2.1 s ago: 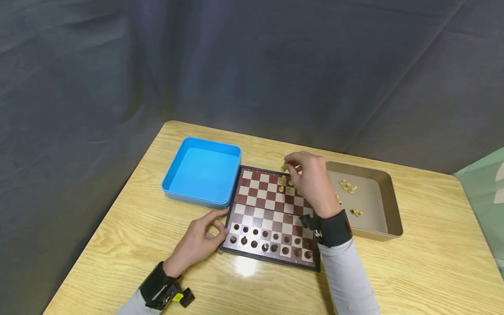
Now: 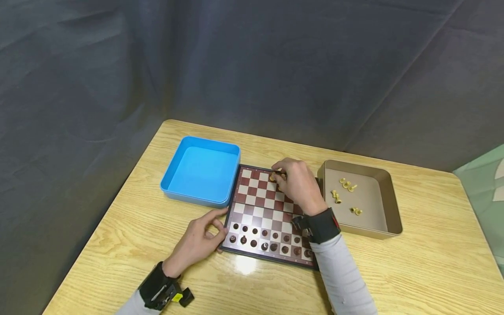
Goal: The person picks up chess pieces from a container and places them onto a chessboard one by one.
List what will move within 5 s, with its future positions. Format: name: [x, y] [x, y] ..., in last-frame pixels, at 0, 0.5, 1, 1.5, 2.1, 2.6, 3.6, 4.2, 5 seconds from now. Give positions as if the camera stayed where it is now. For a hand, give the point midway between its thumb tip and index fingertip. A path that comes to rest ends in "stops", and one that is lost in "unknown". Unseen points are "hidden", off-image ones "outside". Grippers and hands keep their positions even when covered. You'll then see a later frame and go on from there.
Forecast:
gold chess pawn: [334, 193] [334, 193] [334, 193] [334, 193] [334, 193] [334, 193] [335, 190] [339, 188] [341, 180]
right hand: [279, 172] [290, 171] [307, 172] [326, 173] [341, 180] [341, 190] [342, 190] [345, 187] [349, 181]

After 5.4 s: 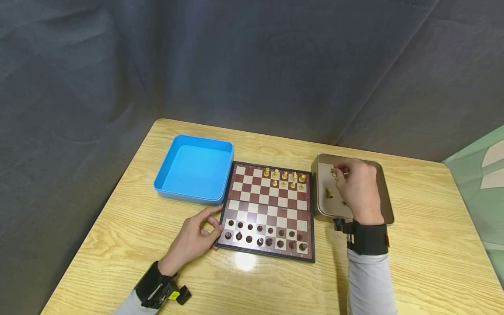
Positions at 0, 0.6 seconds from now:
gold chess pawn: [332, 171] [309, 164]
right hand: [341, 169] [318, 161]

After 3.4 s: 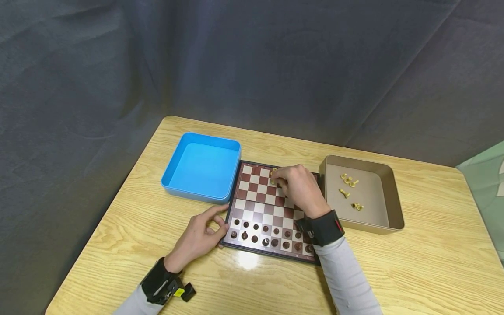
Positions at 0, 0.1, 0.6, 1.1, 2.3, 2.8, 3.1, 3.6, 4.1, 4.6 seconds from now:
right hand: [281, 180] [280, 180] [280, 180] [280, 180] [296, 175] [309, 171] [319, 170] [327, 171] [340, 173] [344, 184]

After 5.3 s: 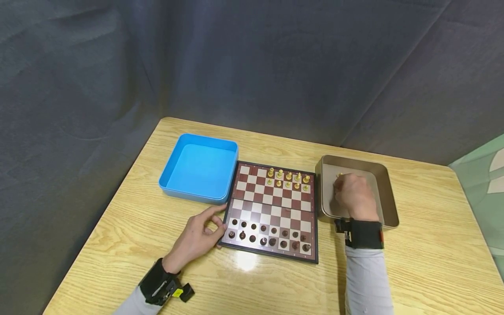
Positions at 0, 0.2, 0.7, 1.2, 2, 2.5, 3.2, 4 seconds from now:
gold chess bishop: [336, 188] [335, 188] [335, 188] [335, 186] [340, 180] [337, 172] [313, 165] [287, 161]
right hand: [341, 191] [342, 191] [342, 189] [343, 186] [347, 179] [342, 170] [323, 163] [295, 159]

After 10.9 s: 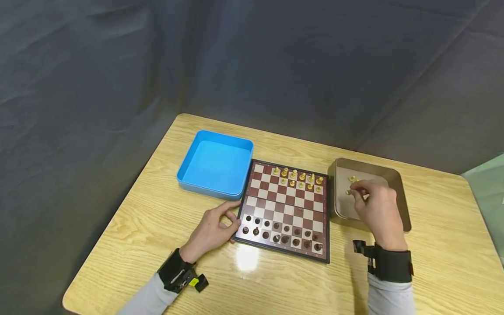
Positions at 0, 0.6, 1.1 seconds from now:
gold chess pawn: [349, 192] [320, 178] [299, 170]
right hand: [358, 191] [329, 177] [307, 169]

